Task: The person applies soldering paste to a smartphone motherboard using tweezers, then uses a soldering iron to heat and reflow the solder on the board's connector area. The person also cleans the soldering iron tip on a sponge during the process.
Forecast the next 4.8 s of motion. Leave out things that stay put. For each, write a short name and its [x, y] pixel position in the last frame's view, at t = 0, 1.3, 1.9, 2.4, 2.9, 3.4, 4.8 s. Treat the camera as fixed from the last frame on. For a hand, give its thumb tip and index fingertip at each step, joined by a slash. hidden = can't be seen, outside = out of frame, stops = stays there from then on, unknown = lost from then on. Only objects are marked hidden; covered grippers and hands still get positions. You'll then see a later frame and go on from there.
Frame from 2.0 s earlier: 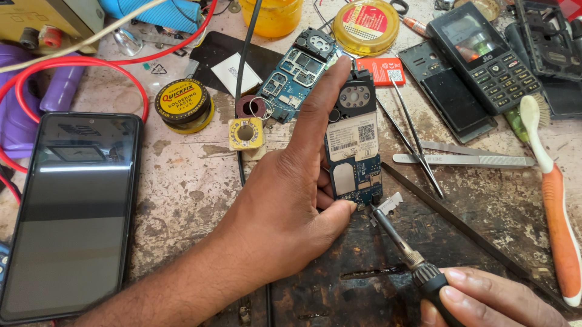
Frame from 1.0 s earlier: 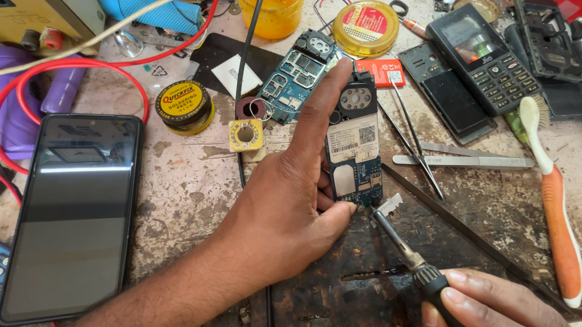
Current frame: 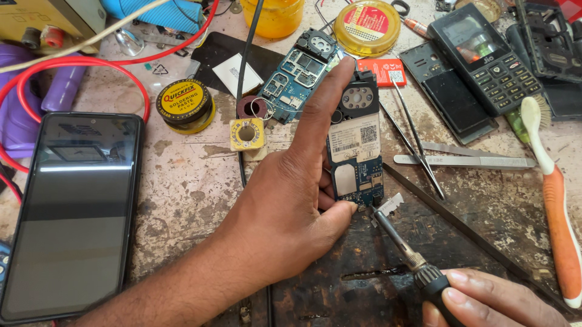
soldering iron: [433, 282] [459, 302] [442, 295] [442, 295] [441, 294] [441, 296] [463, 296]
left hand: [347, 205]/[332, 63] [349, 202]/[319, 61] [344, 203]/[314, 64] [342, 203]/[314, 64] [345, 205]/[316, 64] [342, 206]/[315, 67] [339, 208]/[324, 67]
right hand: [429, 304]/[451, 284] [477, 296]/[463, 288] [461, 295]/[452, 292] [453, 296]/[452, 291] [445, 300]/[450, 292] [466, 296]/[455, 292] [482, 300]/[478, 282]

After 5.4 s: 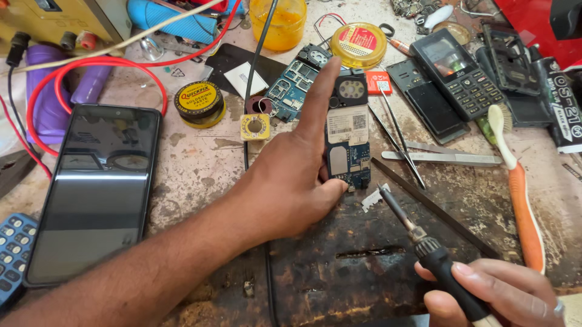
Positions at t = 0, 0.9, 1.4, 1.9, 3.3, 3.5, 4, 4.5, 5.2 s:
blue phone motherboard with white label: [348, 130] [356, 121] [357, 121] [357, 120] [359, 120] stops
soldering iron: [436, 258] [411, 259] stops
left hand: [336, 182]/[323, 55] [344, 176]/[333, 50] [344, 179]/[334, 53] [346, 179]/[333, 51] [343, 174]/[338, 53] [345, 171]/[340, 51] stops
right hand: [434, 283]/[468, 270] [403, 273]/[434, 270] [400, 275]/[430, 266] [402, 274]/[428, 267] [403, 273]/[430, 266] stops

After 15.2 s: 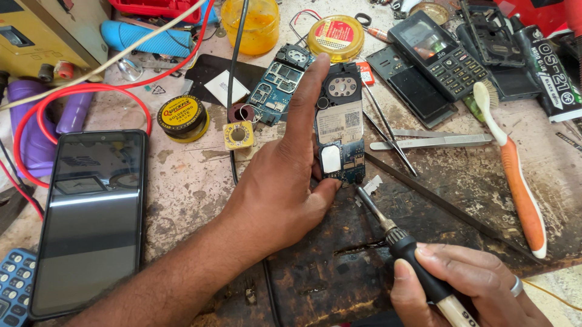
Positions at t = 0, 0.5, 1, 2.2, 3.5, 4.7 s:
blue phone motherboard with white label: [341, 124] [341, 124] [341, 124] [343, 142] [355, 102] [355, 102]
soldering iron: [405, 247] [404, 247] [405, 248] [454, 230] [438, 156] [456, 152]
small yellow solder wire spool: [238, 134] [238, 134] [238, 134] [238, 134] [360, 194] [350, 190]
left hand: [334, 186]/[310, 62] [334, 186]/[310, 60] [332, 186]/[308, 65] [346, 202]/[359, 149] [359, 230]/[405, 117] [347, 215]/[387, 167]
right hand: [401, 262]/[430, 256] [402, 262]/[431, 256] [402, 263]/[433, 257] [464, 246]/[490, 237] [408, 213]/[435, 165] [438, 199]/[458, 166]

